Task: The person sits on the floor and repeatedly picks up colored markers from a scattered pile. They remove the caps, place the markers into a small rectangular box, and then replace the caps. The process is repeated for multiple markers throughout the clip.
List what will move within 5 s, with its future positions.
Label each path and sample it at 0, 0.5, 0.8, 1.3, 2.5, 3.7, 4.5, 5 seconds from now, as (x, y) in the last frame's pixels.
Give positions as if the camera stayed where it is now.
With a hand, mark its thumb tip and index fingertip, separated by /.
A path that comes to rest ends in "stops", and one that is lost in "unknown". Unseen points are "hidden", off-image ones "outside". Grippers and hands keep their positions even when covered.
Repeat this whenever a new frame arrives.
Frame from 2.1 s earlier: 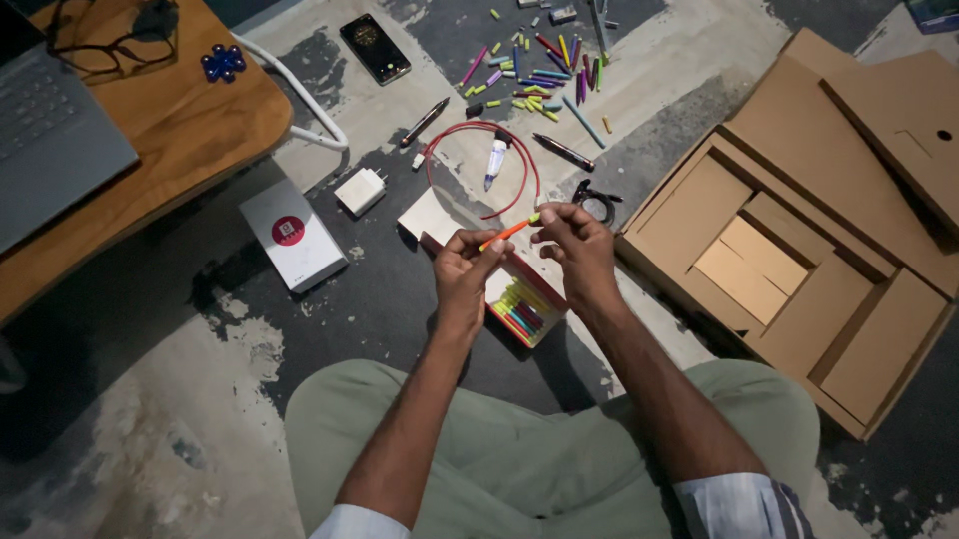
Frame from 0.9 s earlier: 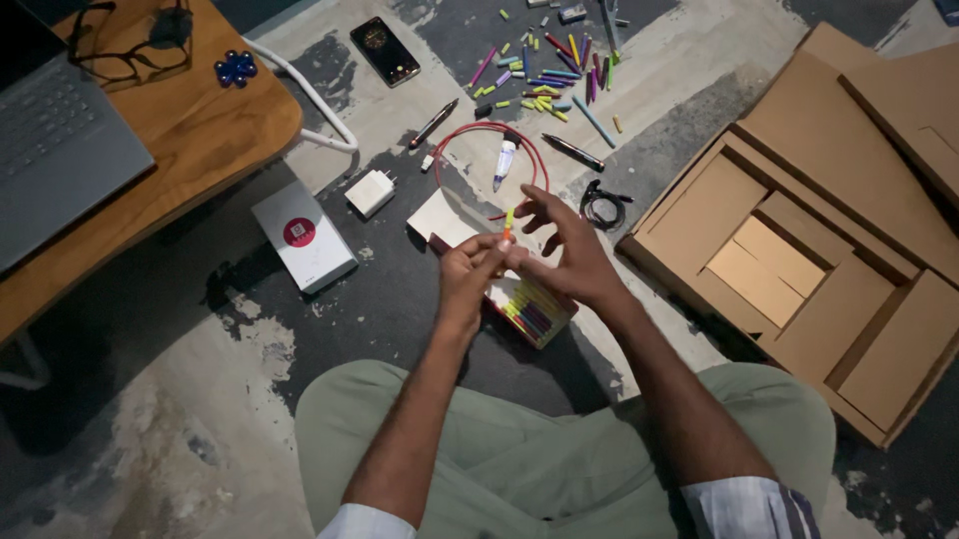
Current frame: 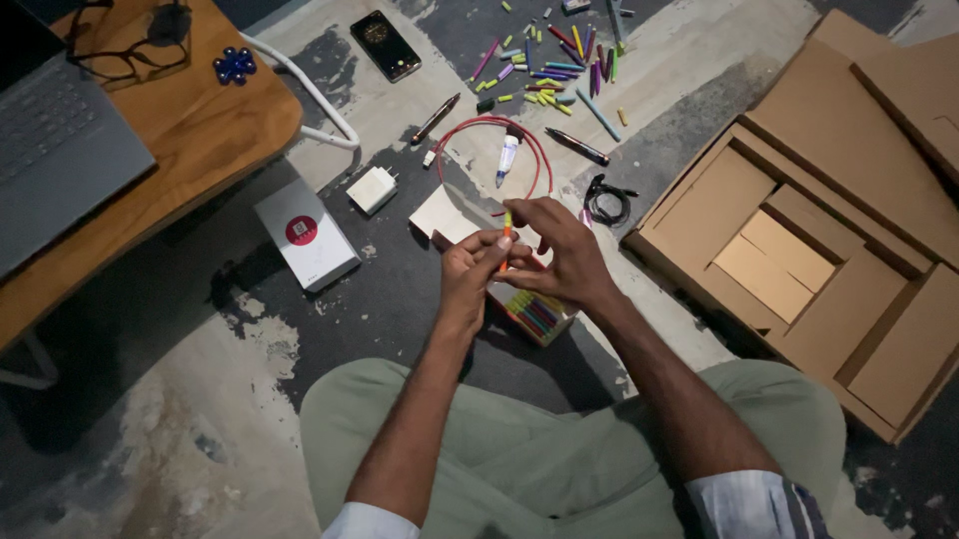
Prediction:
orange marker: (506, 244) (532, 258) (552, 273) (557, 282) hidden hidden hidden hidden
pink marker: (485, 60) (485, 60) (485, 60) (485, 60) (485, 60) (501, 42) (682, 144) (699, 121)
left hand: (506, 240)/(510, 236) (519, 245)/(512, 234) (541, 259)/(537, 253) (530, 262)/(533, 250) (529, 240)/(523, 233) (490, 59)/(485, 54) (632, 118)/(643, 107) (634, 109)/(635, 100)
right hand: (501, 277)/(507, 204) (580, 221)/(601, 161) (644, 180)/(662, 159) (640, 179)/(653, 161) (628, 167)/(625, 168) (601, 159)/(593, 162) (690, 137)/(669, 145) (705, 118)/(682, 122)

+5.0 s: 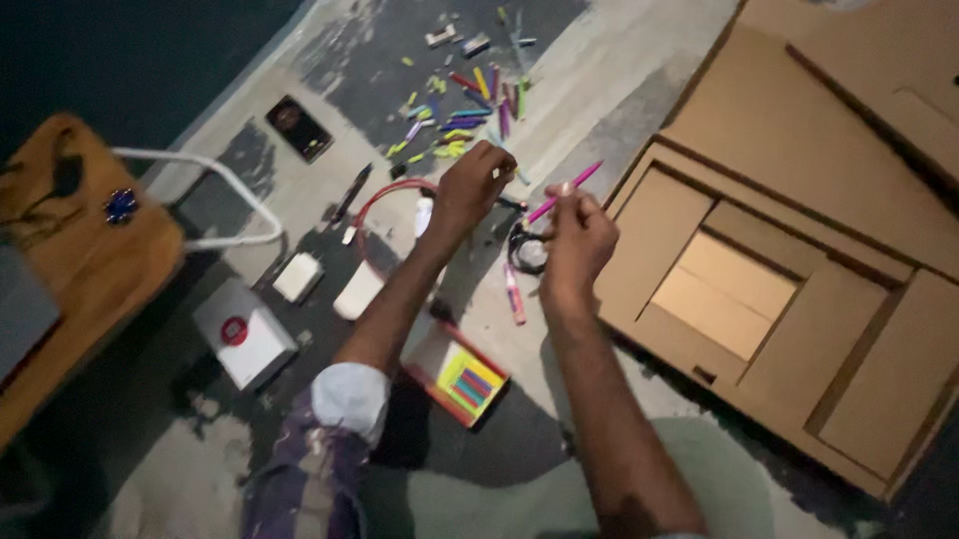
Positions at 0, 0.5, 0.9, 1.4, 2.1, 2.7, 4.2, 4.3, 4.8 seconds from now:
pink marker: (565, 190) (482, 242) (393, 286) (373, 325) (389, 322) (390, 323) (462, 382) (463, 383) hidden
yellow-orange marker cap: (498, 172) (394, 322) (363, 300) (357, 301) (377, 305) (380, 309) hidden hidden hidden
left hand: (511, 175)/(509, 166) (394, 329)/(391, 314) (360, 308)/(358, 291) (353, 310)/(350, 293) (368, 315)/(368, 292) (371, 315)/(372, 295) (437, 352)/(435, 342) (436, 351)/(436, 342) (384, 326)/(385, 328)
right hand: (565, 189)/(546, 194) (487, 232)/(479, 237) (411, 295)/(420, 278) (394, 326)/(400, 314) (395, 328)/(401, 318) (399, 328)/(401, 318) (501, 232)/(489, 249) (495, 240)/(487, 253) (484, 255)/(488, 258)

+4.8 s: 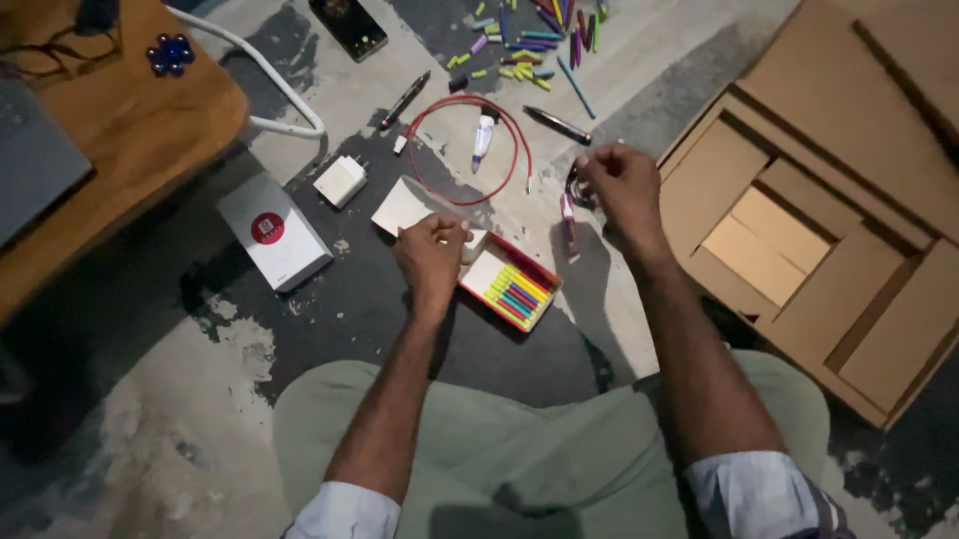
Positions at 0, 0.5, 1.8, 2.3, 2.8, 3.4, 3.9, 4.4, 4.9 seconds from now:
light blue marker: (541, 36) (541, 36) (541, 36) (541, 36) (541, 36) (541, 36) (552, 46) (535, 103) (509, 189)
lime green marker cap: (479, 73) (479, 73) hidden (568, 112) (597, 127) (635, 117) (629, 112) (634, 108) (635, 116)
left hand: (464, 222)/(461, 226) (471, 220)/(470, 222) (478, 72)/(483, 66) (560, 122)/(553, 90) (595, 143)/(595, 97) (534, 31)/(537, 17) (541, 41)/(545, 35) (544, 42)/(547, 38) (508, 209)/(505, 195)
right hand: (583, 158)/(581, 164) (517, 211)/(531, 213) (578, 136)/(573, 151) (582, 133)/(595, 132) (596, 131)/(591, 141) (626, 112)/(614, 130) (619, 110)/(610, 125) (626, 110)/(616, 119) (625, 114)/(620, 117)

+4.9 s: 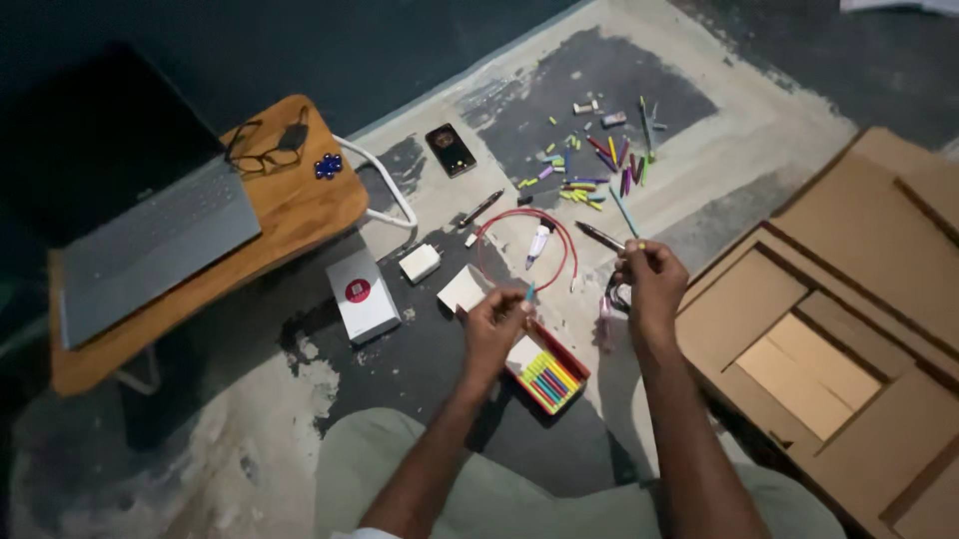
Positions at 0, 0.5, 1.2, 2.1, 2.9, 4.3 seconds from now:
light blue marker: (529, 295) (505, 290) (514, 292) (536, 302) (516, 306) (549, 377)
lime green marker cap: (640, 246) (573, 266) (542, 281) (543, 292) (520, 278) hidden
left hand: (526, 312)/(526, 300) (512, 293)/(513, 283) (517, 295)/(519, 286) (532, 309)/(537, 299) (519, 296)/(533, 296) (543, 357)/(539, 356)
right hand: (632, 244)/(630, 245) (572, 269)/(569, 263) (552, 278)/(547, 278) (545, 288)/(541, 284) (510, 331)/(516, 264) (615, 245)/(618, 239)

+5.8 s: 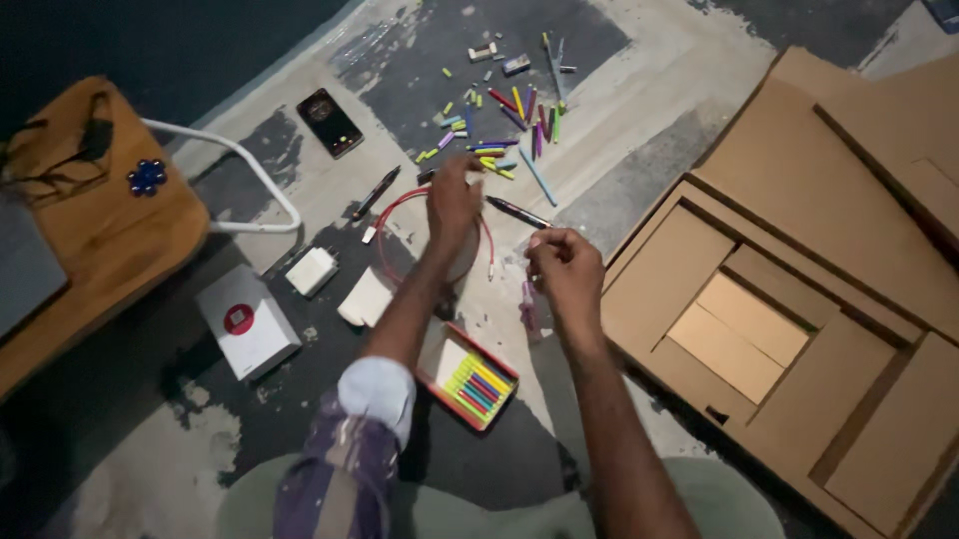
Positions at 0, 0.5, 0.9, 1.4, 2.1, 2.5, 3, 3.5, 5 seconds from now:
purple marker: (498, 144) (498, 144) (498, 144) (498, 144) hidden hidden (442, 301) hidden (437, 334)
lime green marker cap: hidden hidden (479, 179) (546, 226) (563, 218) (568, 217) (565, 228) (474, 328) (444, 328)
left hand: (480, 185)/(476, 167) (463, 169)/(471, 158) (487, 187)/(485, 175) (546, 238)/(542, 222) (514, 150)/(512, 136) (505, 127)/(503, 115) (434, 296)/(437, 287) (431, 362)/(430, 340) (431, 338)/(439, 326)
right hand: (535, 240)/(533, 241) (538, 240)/(538, 234) (541, 236)/(540, 230) (547, 224)/(547, 230) (564, 219)/(561, 227) (568, 217)/(567, 224) (568, 226)/(564, 226) (472, 336)/(476, 322) (445, 320)/(447, 312)

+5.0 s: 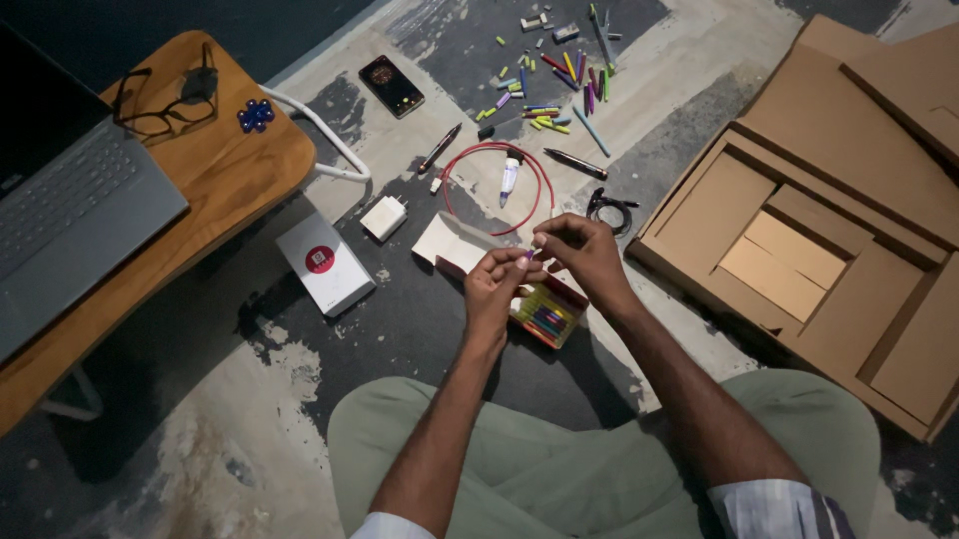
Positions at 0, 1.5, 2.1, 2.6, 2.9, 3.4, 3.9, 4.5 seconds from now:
purple marker: (529, 256) (518, 279) (561, 292) (570, 300) (573, 298) hidden hidden hidden
lime green marker cap: (538, 249) (510, 256) (544, 283) (551, 290) (556, 287) hidden hidden hidden
left hand: (523, 261)/(525, 254) (506, 255)/(511, 250) (547, 286)/(537, 277) (543, 290)/(540, 281) (548, 289)/(544, 278) (539, 270)/(538, 262) (512, 128)/(511, 119) (490, 122)/(491, 117)
right hand: (541, 239)/(540, 235) (519, 310)/(501, 239) (652, 196)/(655, 185) (637, 191)/(638, 186) (631, 193)/(629, 188) (638, 181)/(633, 183) (630, 172)/(623, 179) (629, 169)/(619, 174)

